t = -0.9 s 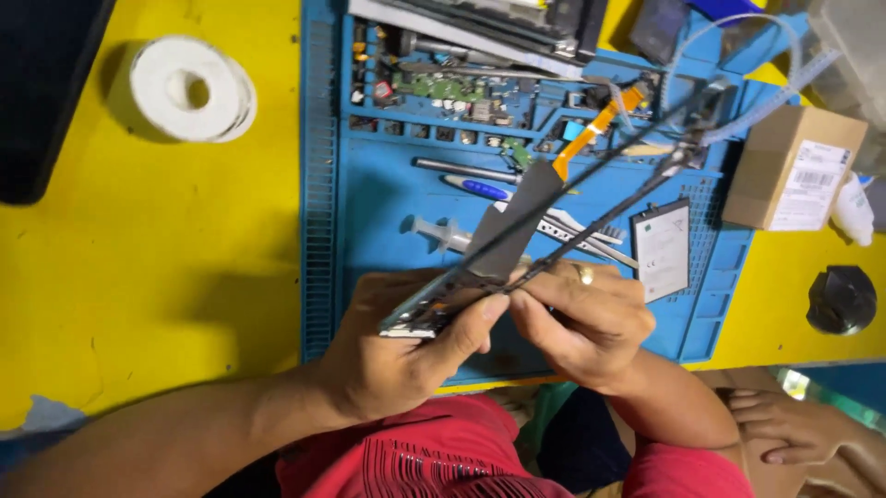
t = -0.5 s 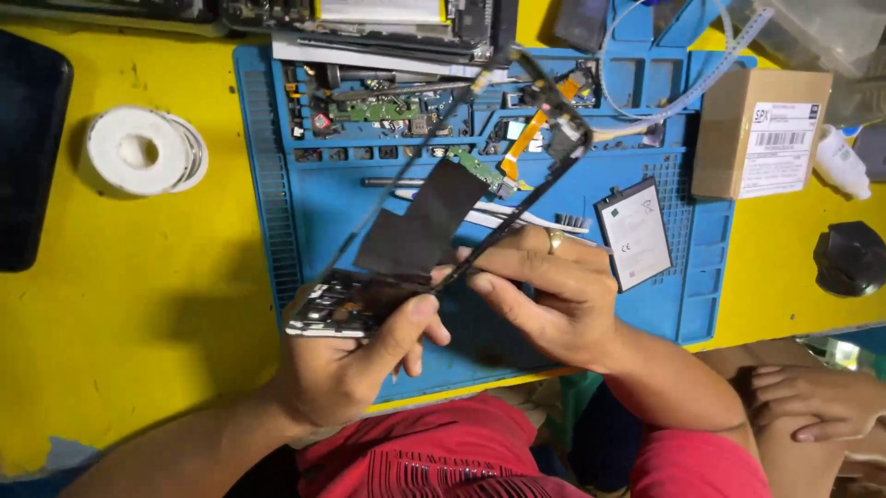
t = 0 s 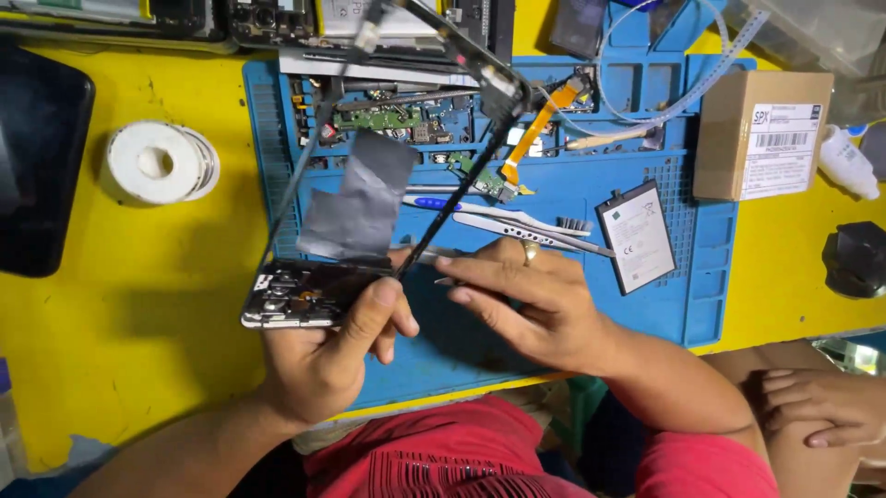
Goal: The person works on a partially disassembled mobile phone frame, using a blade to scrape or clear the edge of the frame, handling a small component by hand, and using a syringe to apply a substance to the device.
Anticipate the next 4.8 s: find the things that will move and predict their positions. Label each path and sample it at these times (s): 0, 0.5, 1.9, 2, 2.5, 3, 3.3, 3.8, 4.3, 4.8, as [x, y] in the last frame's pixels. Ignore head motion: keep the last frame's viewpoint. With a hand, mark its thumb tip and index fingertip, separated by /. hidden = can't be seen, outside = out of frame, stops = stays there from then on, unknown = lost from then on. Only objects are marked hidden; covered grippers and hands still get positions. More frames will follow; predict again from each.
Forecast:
black phone frame: [374, 187] [353, 182] [464, 230] [470, 239] [490, 278] [488, 270] [480, 266] [473, 258] stops
left hand: [385, 285]/[399, 311] [367, 278]/[387, 293] [430, 316]/[452, 313] [433, 320]/[449, 321] [431, 343]/[444, 308] [433, 343]/[442, 332] [425, 344]/[441, 346] [422, 345]/[435, 365] stops
right hand: [457, 296]/[443, 261] [454, 299]/[442, 261] [480, 296]/[472, 298] [482, 299]/[479, 306] [484, 315]/[475, 309] [481, 322]/[468, 317] [476, 323]/[467, 324] [481, 319]/[473, 317] stops

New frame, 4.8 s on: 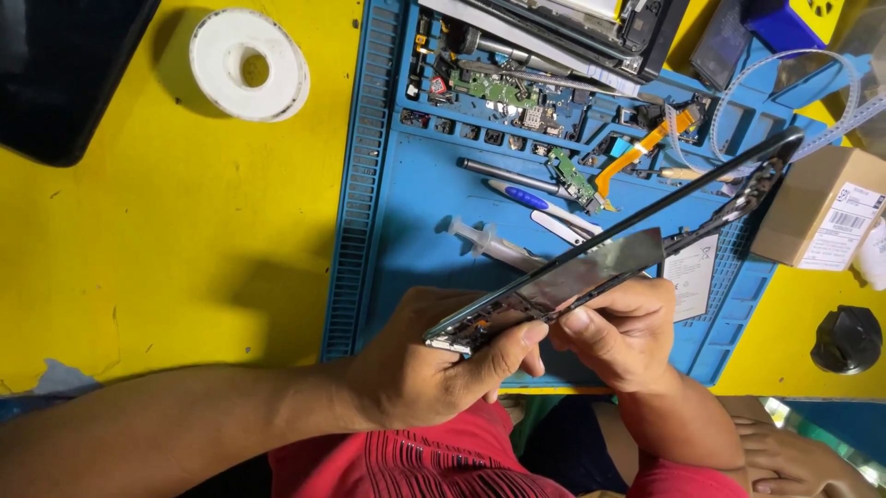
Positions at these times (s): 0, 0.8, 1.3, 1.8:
left hand: [534, 334]/[531, 362] [534, 334]/[541, 351] stops

